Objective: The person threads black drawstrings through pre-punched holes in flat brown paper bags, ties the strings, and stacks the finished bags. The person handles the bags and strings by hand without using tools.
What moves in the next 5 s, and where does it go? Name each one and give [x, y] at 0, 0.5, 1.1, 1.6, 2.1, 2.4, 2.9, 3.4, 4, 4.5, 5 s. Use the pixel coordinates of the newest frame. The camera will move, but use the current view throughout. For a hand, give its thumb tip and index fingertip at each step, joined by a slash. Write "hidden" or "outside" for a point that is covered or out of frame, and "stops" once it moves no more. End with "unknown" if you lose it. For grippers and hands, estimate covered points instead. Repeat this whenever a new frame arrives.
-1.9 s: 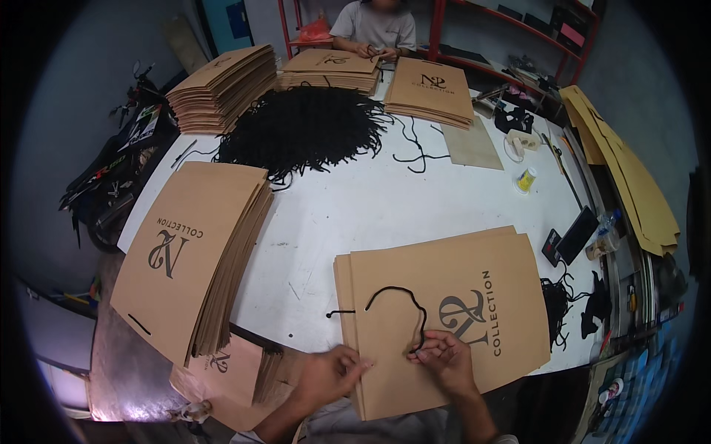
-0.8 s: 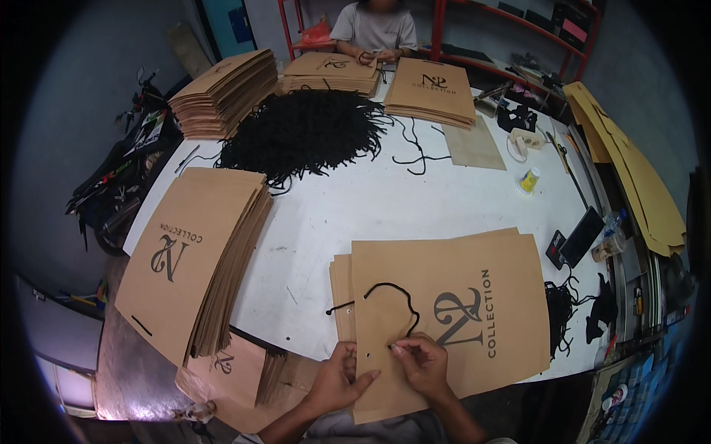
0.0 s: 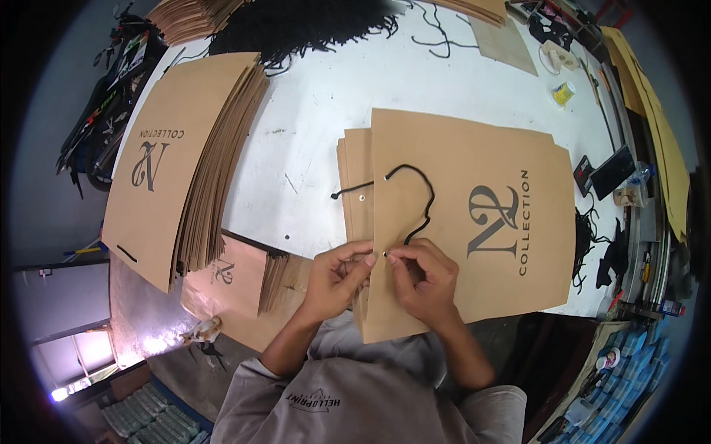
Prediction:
brown paper bag with logo: [469, 220] [478, 226] [486, 225] [479, 226] [479, 226] [479, 226] [479, 226] [479, 226] [501, 194] [459, 216] [452, 222]
black drawstring: [420, 173] [414, 182] [391, 222] [391, 216] [389, 215] [387, 218] [387, 217] [382, 223] [385, 185] hidden hidden
left hand: [371, 259]/[378, 246] [374, 259]/[377, 246] [377, 271]/[371, 226] [366, 259]/[367, 251] [379, 258]/[377, 253] [370, 257]/[364, 251] [374, 267]/[378, 261] [336, 277]/[341, 269] [315, 245]/[308, 226] [295, 199]/[311, 191] [326, 197]/[318, 188]
right hand: [395, 256]/[396, 252] [388, 258]/[390, 251] [369, 302]/[366, 303] [381, 264]/[379, 257] [388, 258]/[384, 247] [377, 269]/[376, 259] [386, 263]/[385, 259] [396, 245]/[398, 200] [587, 116]/[620, 101] [475, 331]/[479, 311] [566, 294]/[564, 294]

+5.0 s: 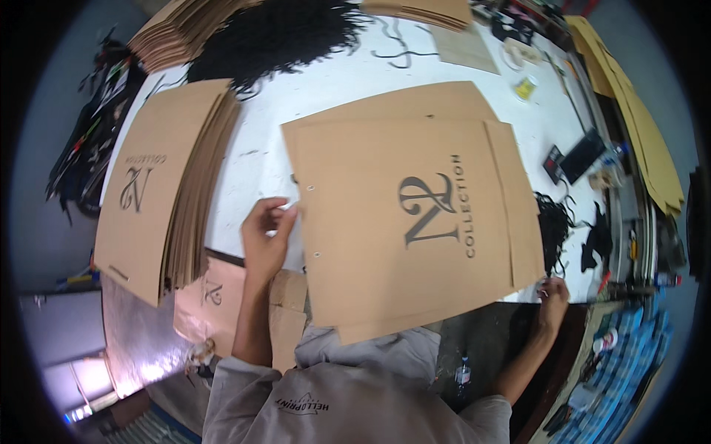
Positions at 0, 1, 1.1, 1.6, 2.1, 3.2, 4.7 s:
brown paper bag with logo: [417, 222] [415, 235] [413, 235] [399, 229] [399, 229] [399, 229] [394, 219]
black drawstring: hidden [372, 165] [369, 163] [365, 170] [341, 197] [339, 192] [382, 217]
left hand: [293, 210]/[286, 203] [330, 254]/[334, 233] [333, 250]/[333, 231] [317, 276]/[324, 238] [312, 253]/[305, 236] [278, 250]/[276, 244] [352, 286]/[345, 257]
right hand: [551, 279]/[549, 279] [350, 241]/[350, 235] [348, 243]/[350, 236] [347, 262]/[337, 251] [333, 250]/[328, 245] [339, 237]/[328, 225] [368, 277]/[364, 270]

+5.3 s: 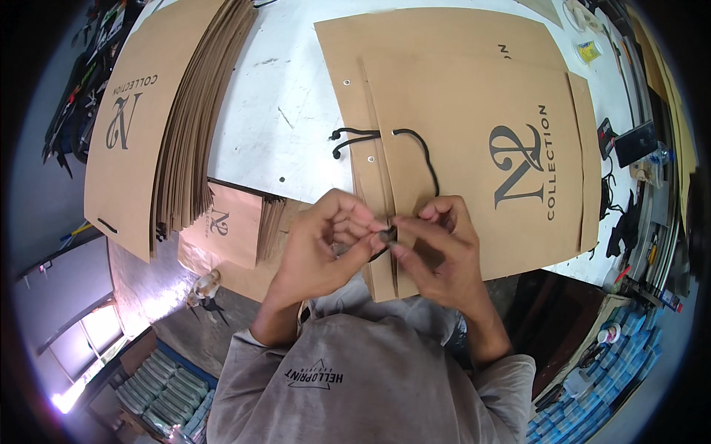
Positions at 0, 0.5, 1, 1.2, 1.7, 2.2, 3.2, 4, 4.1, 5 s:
black drawstring: [427, 155] [408, 163] [407, 163] [408, 163] [407, 163] [410, 168] [397, 163] [392, 162] [393, 162] [384, 170]
left hand: [371, 238]/[366, 215] [394, 220]/[394, 181] [336, 186]/[398, 212] [345, 187]/[397, 214] [368, 196]/[404, 214] [398, 237]/[411, 215] [368, 222]/[356, 230] [384, 218]/[391, 204] [384, 220]/[393, 206] [337, 217]/[341, 211]
right hand: [403, 238]/[404, 222] [387, 296]/[385, 288] [401, 265]/[379, 250] [391, 266]/[373, 250] [386, 276]/[379, 267] [372, 319]/[367, 304] [389, 229]/[380, 219] [394, 214]/[399, 201] [393, 216]/[401, 202] [397, 232]/[396, 189]

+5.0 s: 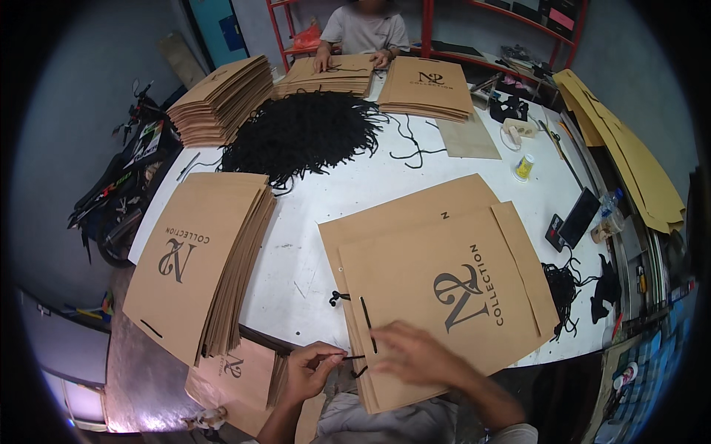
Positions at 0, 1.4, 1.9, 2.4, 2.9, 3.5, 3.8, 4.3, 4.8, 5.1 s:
brown paper bag with logo: [444, 300] [196, 176] [187, 261] [181, 263] [189, 256] stops
black drawstring: [369, 324] hidden [165, 315] [147, 326] stops
stack of brown paper bags: [409, 211] [409, 211] [409, 211] [409, 211] [437, 285] [430, 292] stops
left hand: [337, 356]/[340, 352] outside outside [367, 421]/[363, 423] [367, 395]/[369, 401] [313, 369]/[308, 368] [364, 360]/[336, 323] [355, 344]/[331, 314] [356, 351]/[330, 322] [378, 408]/[359, 355]
right hand: [377, 361]/[374, 334] [277, 148]/[268, 132] [252, 259]/[226, 255] [229, 288]/[213, 275] [399, 323]/[392, 308] [551, 345]/[556, 339] [534, 316]/[556, 295] [531, 306]/[545, 287] [530, 338]/[545, 310] [527, 356]/[546, 309]

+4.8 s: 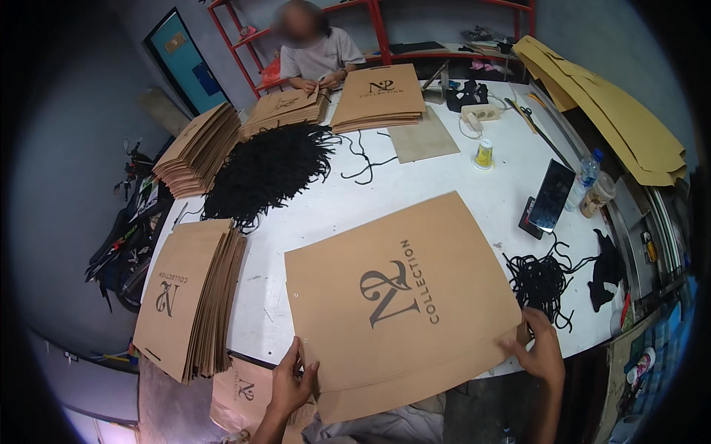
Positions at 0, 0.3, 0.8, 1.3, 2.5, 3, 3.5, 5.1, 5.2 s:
stack of brown paper bags: [400, 305] [411, 306] [439, 322] [447, 330] [412, 322] [408, 324] [408, 327] [396, 303] [396, 302]
left hand: [317, 366]/[294, 340] [341, 419]/[317, 369] [331, 420]/[318, 393] [325, 420]/[307, 379] [481, 234]/[446, 240] [402, 251]/[383, 261] [380, 266]/[359, 271] [378, 237]/[357, 240] [376, 234]/[357, 235]
right hand: [504, 345]/[523, 310] [506, 363]/[525, 308] [507, 355]/[524, 340] [513, 355]/[531, 323] [499, 372]/[489, 364] [406, 402]/[405, 393] [397, 400]/[395, 392] [381, 382]/[375, 377] [382, 386]/[375, 380]

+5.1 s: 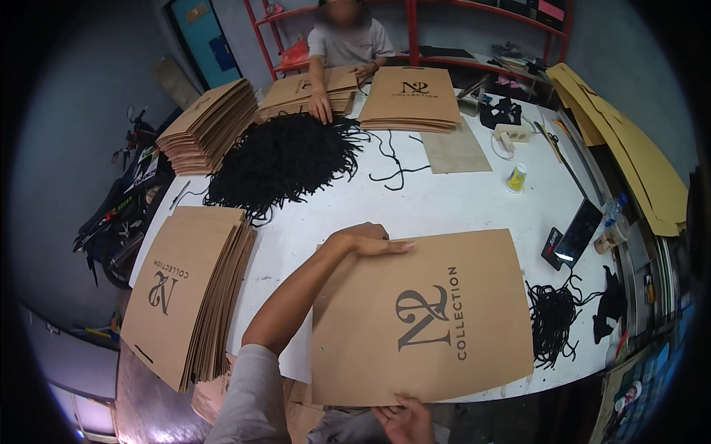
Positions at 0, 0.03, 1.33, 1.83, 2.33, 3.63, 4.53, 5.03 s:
stack of brown paper bags: [422, 320] [423, 319] [411, 316] [414, 316] [420, 332] [432, 337] stops
black drawstring: hidden hidden hidden hidden hidden hidden [522, 317] [453, 338]
left hand: [411, 249]/[381, 246] [409, 245]/[381, 241] [317, 321]/[324, 315] [311, 317]/[328, 313] [324, 336]/[336, 326] [342, 349]/[342, 333] [379, 373]/[357, 347] [365, 351]/[349, 335]
right hand: [398, 398]/[390, 391] [399, 402]/[389, 394] [497, 334]/[504, 330] [508, 328]/[509, 327] [545, 322]/[552, 317] [564, 326]/[571, 315] [498, 317]/[496, 310] [399, 336]/[394, 331]

